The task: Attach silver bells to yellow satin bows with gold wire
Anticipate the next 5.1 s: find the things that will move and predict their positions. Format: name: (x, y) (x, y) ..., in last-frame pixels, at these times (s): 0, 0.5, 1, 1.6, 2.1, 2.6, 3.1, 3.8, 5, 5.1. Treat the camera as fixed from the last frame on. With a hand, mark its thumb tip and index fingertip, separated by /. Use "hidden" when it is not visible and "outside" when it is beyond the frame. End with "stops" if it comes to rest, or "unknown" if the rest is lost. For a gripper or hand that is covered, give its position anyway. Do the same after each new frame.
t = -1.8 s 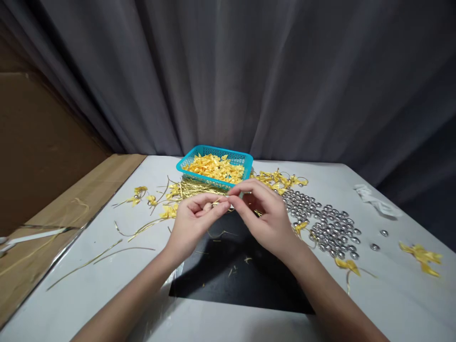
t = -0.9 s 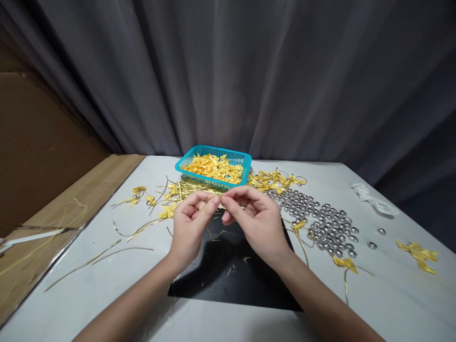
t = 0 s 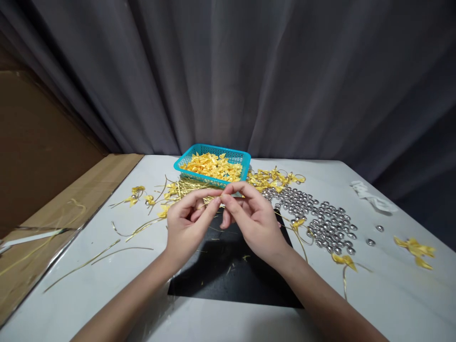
thin gold wire: (220, 196) (221, 195) (221, 195) (219, 195) (219, 194) (223, 193) (227, 192) (225, 190) (226, 207) (225, 223)
left hand: (218, 199)/(221, 195) (221, 193)/(223, 200) (220, 193)/(223, 198) (220, 191)/(222, 196) (219, 193)/(222, 198) (220, 190)/(220, 196) (218, 190)/(218, 196) (211, 186)/(210, 192) (226, 214)/(232, 210) (232, 208)/(238, 211)
right hand: (223, 196)/(224, 199) (224, 193)/(226, 197) (222, 196)/(225, 199) (224, 200)/(223, 202) (226, 200)/(218, 198) (231, 193)/(231, 197) (237, 192)/(238, 194) (245, 188)/(245, 190) (232, 209)/(234, 213) (232, 209)/(233, 213)

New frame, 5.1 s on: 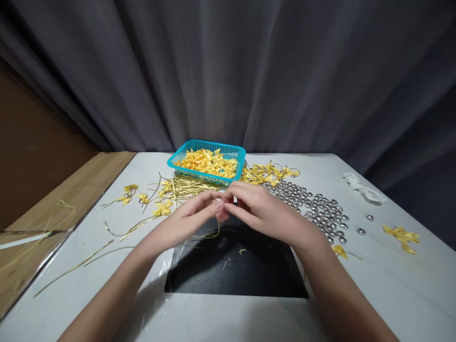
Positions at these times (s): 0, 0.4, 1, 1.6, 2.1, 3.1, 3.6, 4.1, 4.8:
thin gold wire: (219, 219) (223, 209) (220, 205) (219, 202) (219, 203) (223, 206) stops
pink thread snips: hidden hidden (252, 217) (268, 199) (235, 221) (234, 220) (233, 221) (233, 220) (243, 207)
left hand: (225, 203)/(231, 206) (230, 205)/(222, 219) (229, 202)/(225, 215) (222, 194)/(218, 206) (219, 195)/(217, 209) (225, 201)/(219, 216) (224, 202)/(217, 217) stops
right hand: (226, 204)/(227, 209) (230, 206)/(232, 210) (257, 217)/(254, 212) (264, 185)/(258, 204) (236, 203)/(235, 238) (230, 207)/(234, 237) (228, 208)/(234, 237) (226, 209)/(235, 236) (237, 210)/(251, 225)

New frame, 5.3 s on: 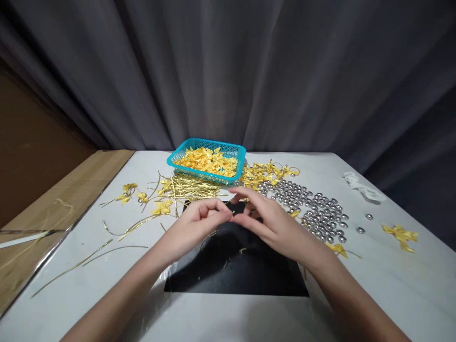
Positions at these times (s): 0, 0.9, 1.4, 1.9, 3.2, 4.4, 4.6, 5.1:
thin gold wire: (232, 215) (232, 210) (218, 230) (218, 230) (218, 230) hidden hidden (235, 231)
pink thread snips: (255, 208) (269, 211) stops
yellow satin bow: hidden hidden hidden hidden (210, 200) (237, 232) (234, 231) (235, 236)
left hand: (233, 210)/(228, 223) (206, 218)/(207, 233) (179, 227)/(184, 231) (181, 223)/(184, 227) (198, 214)/(193, 198) (235, 234)/(230, 230) (231, 231)/(232, 232) (228, 236)/(235, 238)
right hand: (234, 216)/(232, 197) (279, 192)/(280, 195) (246, 191)/(248, 193) (187, 147)/(191, 144) (211, 188)/(213, 191) (236, 227)/(237, 227) (236, 232)/(231, 222) (239, 236)/(235, 237)

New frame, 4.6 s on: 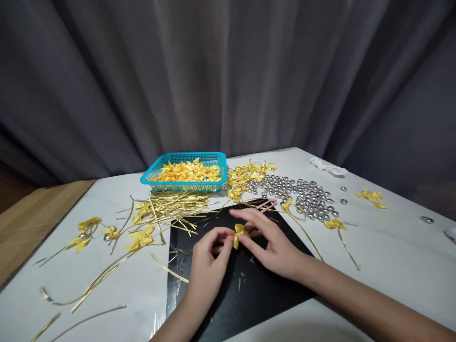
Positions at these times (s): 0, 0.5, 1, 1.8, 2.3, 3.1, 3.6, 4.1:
yellow satin bow: (239, 235) (241, 242) (244, 243) (246, 253) (246, 252) (243, 243) stops
left hand: (235, 236)/(236, 238) (233, 244)/(241, 244) (234, 246)/(240, 248) (237, 251)/(241, 254) (237, 249)/(238, 254) (233, 241)/(235, 246) (235, 239)/(235, 249) (235, 240)/(233, 252)
right hand: (241, 235)/(231, 225) (246, 239)/(241, 243) (249, 234)/(248, 238) (251, 248)/(254, 250) (250, 244)/(255, 250) (250, 237)/(254, 244) (248, 237)/(250, 244) (248, 236)/(249, 243)

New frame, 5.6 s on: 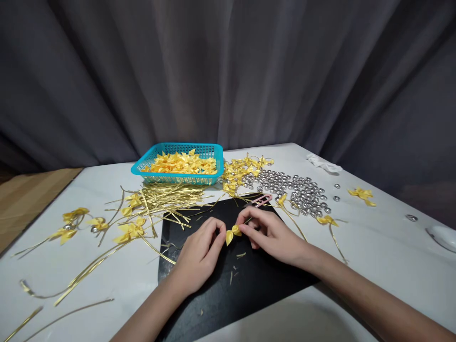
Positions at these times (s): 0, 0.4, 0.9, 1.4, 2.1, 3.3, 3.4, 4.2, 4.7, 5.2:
thin gold wire: (227, 229) (221, 233) (212, 239) (200, 247) stops
yellow satin bow: (232, 234) (234, 233) (229, 227) (129, 235) (153, 242) (155, 235) (156, 235) (165, 240) stops
left hand: (224, 230)/(225, 240) (226, 233)/(227, 241) (227, 230)/(227, 230) (125, 233)/(119, 235) (141, 249)/(144, 230) (149, 248)/(148, 239) (151, 249)/(150, 240) (158, 251)/(159, 239) (156, 252)/(157, 240) (158, 255)/(154, 246)
right hand: (237, 225)/(240, 226) (227, 239)/(230, 243) (220, 239)/(230, 237) (192, 241)/(193, 234) (144, 254)/(162, 249) (148, 283)/(139, 272) (149, 282)/(141, 270) (168, 263)/(164, 273) (166, 268)/(162, 272) (163, 269)/(163, 275)

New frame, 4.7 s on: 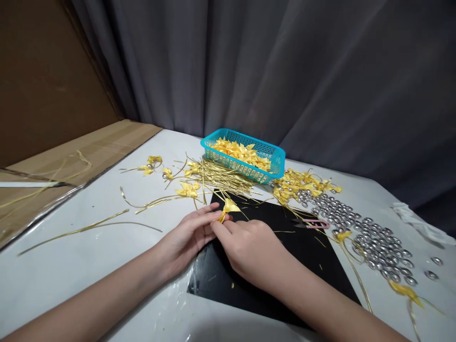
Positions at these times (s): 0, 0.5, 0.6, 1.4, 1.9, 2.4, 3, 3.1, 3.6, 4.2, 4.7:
thin gold wire: (281, 232) (279, 231) (279, 231) (257, 232) (251, 234) (249, 244) (255, 227) (263, 226) (254, 236) (250, 242) (249, 245)
yellow satin bow: (228, 209) (229, 211) (229, 212) (224, 209) (225, 212) (227, 230) (224, 213) (223, 212) (225, 211) (227, 214) (225, 218)
left hand: (220, 215)/(221, 206) (220, 219)/(217, 210) (220, 219)/(218, 210) (221, 212)/(221, 210) (227, 218)/(221, 210) (227, 216)/(226, 222) (228, 217)/(223, 201) (228, 216)/(220, 205) (224, 212)/(223, 205) (227, 213)/(225, 220) (223, 217)/(220, 225)
right hand: (224, 232)/(219, 233) (223, 231)/(219, 236) (224, 231)/(221, 237) (259, 190)/(257, 194) (250, 197)/(247, 203) (232, 204)/(230, 210) (259, 187)/(250, 187) (264, 191)/(250, 188) (255, 209)/(243, 205) (252, 218)/(239, 219) (250, 222)/(234, 223)

